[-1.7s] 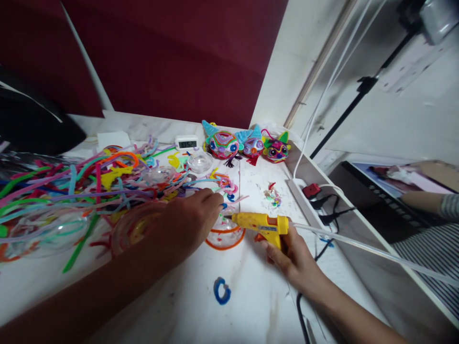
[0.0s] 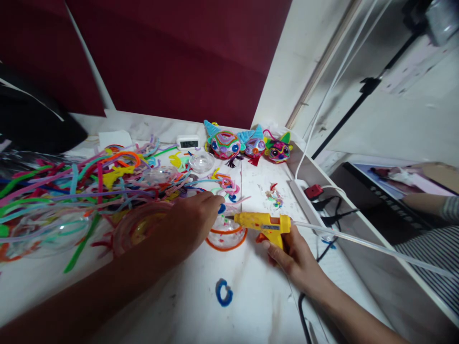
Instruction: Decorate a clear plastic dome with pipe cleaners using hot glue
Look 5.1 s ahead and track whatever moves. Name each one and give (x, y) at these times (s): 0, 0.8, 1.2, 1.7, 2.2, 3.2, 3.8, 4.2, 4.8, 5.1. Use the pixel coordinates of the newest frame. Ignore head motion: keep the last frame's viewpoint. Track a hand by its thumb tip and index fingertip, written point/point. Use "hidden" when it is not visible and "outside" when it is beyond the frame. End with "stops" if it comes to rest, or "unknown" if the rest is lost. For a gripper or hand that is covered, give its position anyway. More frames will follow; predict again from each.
yellow hot glue gun: (270, 226) (271, 226) (273, 227) (280, 227) (290, 225) (291, 225) (293, 225) (292, 226) (299, 222) (301, 223)
small blue pipe cleaner coil: (222, 208) (223, 210) (225, 211) (227, 213) (229, 215) (227, 216) hidden hidden (226, 219) (226, 219)
left hand: (213, 206)/(221, 208) (213, 208)/(219, 212) (216, 209)/(222, 211) (219, 216)/(224, 219) (221, 222)/(223, 229) (227, 234)/(228, 237) (223, 233)/(235, 215) (230, 247)/(237, 218) (211, 204)/(222, 187) (211, 234)/(229, 218)
right hand: (265, 242)/(267, 234) (266, 241)/(268, 233) (267, 242)/(269, 231) (275, 241)/(277, 231) (283, 238)/(285, 233) (285, 239)/(287, 234) (287, 239)/(289, 233) (287, 238)/(289, 230) (293, 237)/(297, 231) (298, 242)/(301, 235)

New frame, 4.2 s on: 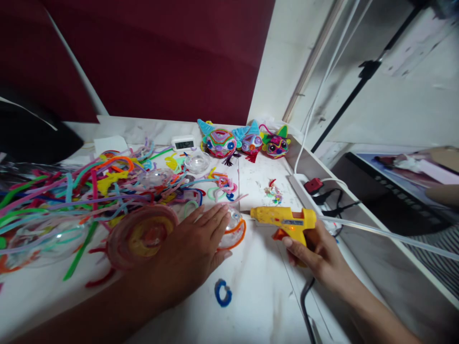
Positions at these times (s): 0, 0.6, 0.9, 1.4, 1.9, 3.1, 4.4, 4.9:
yellow hot glue gun: (290, 223) (294, 217) (296, 217) (295, 220) (290, 223) (260, 269) (261, 277) (261, 277)
clear plastic dome with orange trim: (231, 226) (231, 226) (231, 226) (231, 226) (231, 226) (231, 226) (224, 230) (222, 229)
left hand: (227, 247)/(233, 218) (202, 206)/(215, 187) (206, 236)/(224, 218) (219, 245)/(231, 224) (218, 246)/(231, 224) (169, 264)/(185, 250) (213, 266)/(222, 238) (208, 270)/(221, 246)
right hand: (285, 237)/(287, 227) (290, 235)/(295, 228) (295, 240)/(298, 233) (295, 243)/(297, 233) (289, 246)/(292, 240) (264, 315)/(267, 263) (229, 227)/(217, 217) (240, 218)/(222, 208)

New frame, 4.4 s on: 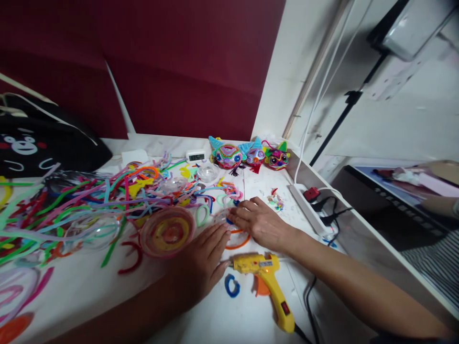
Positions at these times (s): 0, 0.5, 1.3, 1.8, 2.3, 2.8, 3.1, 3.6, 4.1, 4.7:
clear plastic dome with orange trim: (232, 229) (231, 228) (231, 229) (229, 229) (237, 195) (250, 203) (234, 218) (221, 224) (229, 235) (232, 228)
small blue pipe cleaner coil: (230, 220) (230, 219) (231, 219) (231, 221) (245, 196) (253, 206) (237, 223) (223, 226) (231, 231) (237, 221)
left hand: (223, 259)/(232, 235) (220, 260)/(232, 240) (231, 315)/(224, 327) (233, 319)/(240, 319) (217, 275)/(228, 275) (204, 222)/(204, 209) (200, 210)/(205, 215) (198, 225)/(193, 235) (205, 232)/(204, 242) (213, 243)/(211, 241)
right hand: (237, 226)/(227, 218) (247, 218)/(232, 209) (242, 224)/(236, 202) (238, 248)/(225, 201) (238, 217)/(249, 162) (245, 226)/(267, 169) (239, 244)/(253, 192) (266, 194)/(273, 193) (238, 257)/(226, 202) (236, 246)/(229, 202)

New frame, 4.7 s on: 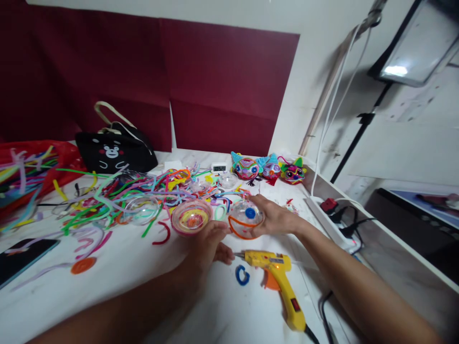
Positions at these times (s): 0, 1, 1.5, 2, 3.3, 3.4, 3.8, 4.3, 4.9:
short orange pipe cleaner piece: hidden hidden hidden (220, 171) (256, 192) (255, 193) (251, 207) (250, 211) (250, 212)
left hand: (228, 228)/(226, 228) (218, 183)/(217, 179) (221, 186)/(219, 181) (224, 169)/(221, 171) (252, 196)/(252, 199) (251, 197)/(252, 201) (248, 208)/(249, 214) (245, 211)/(247, 217) (245, 213)/(248, 217)
right hand: (248, 236)/(244, 199) (265, 207)/(261, 194) (266, 208)/(262, 196) (264, 204)/(261, 197) (254, 194)/(260, 193) (254, 198)/(257, 196) (249, 212)/(254, 212) (253, 216)/(254, 216) (250, 219)/(253, 218)

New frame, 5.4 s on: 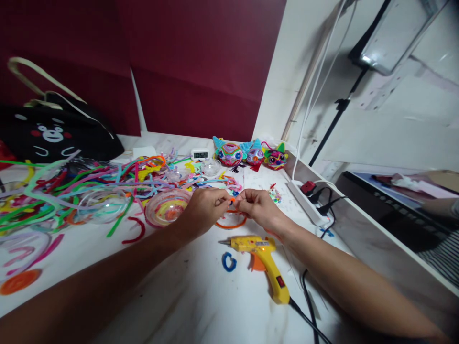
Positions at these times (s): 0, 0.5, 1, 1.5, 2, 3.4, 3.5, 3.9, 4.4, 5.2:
short orange pipe cleaner piece: (234, 199) (234, 197) (230, 204) stops
left hand: (227, 202)/(230, 207) (228, 202)/(228, 200) (221, 205)/(224, 212) (221, 207)/(222, 211) (223, 207)/(228, 209) (221, 211)/(228, 205) (221, 212)/(227, 207) (220, 212)/(222, 213) (219, 207)/(224, 207) (219, 209)/(221, 211)
right hand: (234, 205)/(238, 206) (235, 202)/(238, 203) (237, 208)/(237, 209) (237, 209)/(234, 213) (250, 195)/(246, 197) (242, 220)/(236, 209) (242, 219)/(236, 209) (237, 209)/(240, 216) (238, 208)/(235, 208) (237, 208)/(235, 208)

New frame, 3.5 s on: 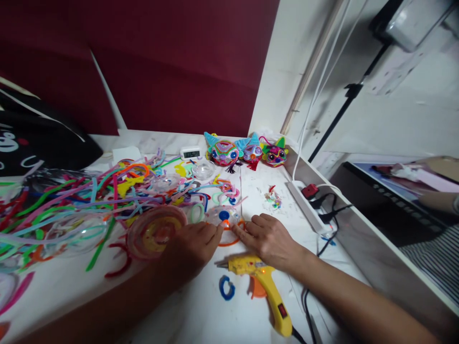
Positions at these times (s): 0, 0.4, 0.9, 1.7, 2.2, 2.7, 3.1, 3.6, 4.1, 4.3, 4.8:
short orange pipe cleaner piece: (226, 225) (225, 224) (226, 223) (225, 223) (226, 223) (226, 223) (228, 228) (227, 248) (223, 261) (223, 258) (231, 236)
left hand: (216, 236)/(223, 227) (215, 235)/(218, 233) (214, 231)/(220, 228) (214, 231)/(217, 231) (213, 231)/(216, 232) (216, 230)/(219, 233) (220, 233)/(226, 226) (220, 243)/(224, 250) (224, 249)/(215, 272) (229, 246)/(218, 272) (228, 240)/(233, 244)
right hand: (240, 239)/(234, 227) (235, 231)/(238, 235) (236, 229)/(233, 226) (235, 229)/(232, 226) (236, 228)/(232, 227) (237, 224)/(237, 228) (238, 236)/(239, 241) (237, 257)/(234, 260) (234, 271)/(227, 264) (236, 266)/(226, 263) (237, 238)/(236, 243)

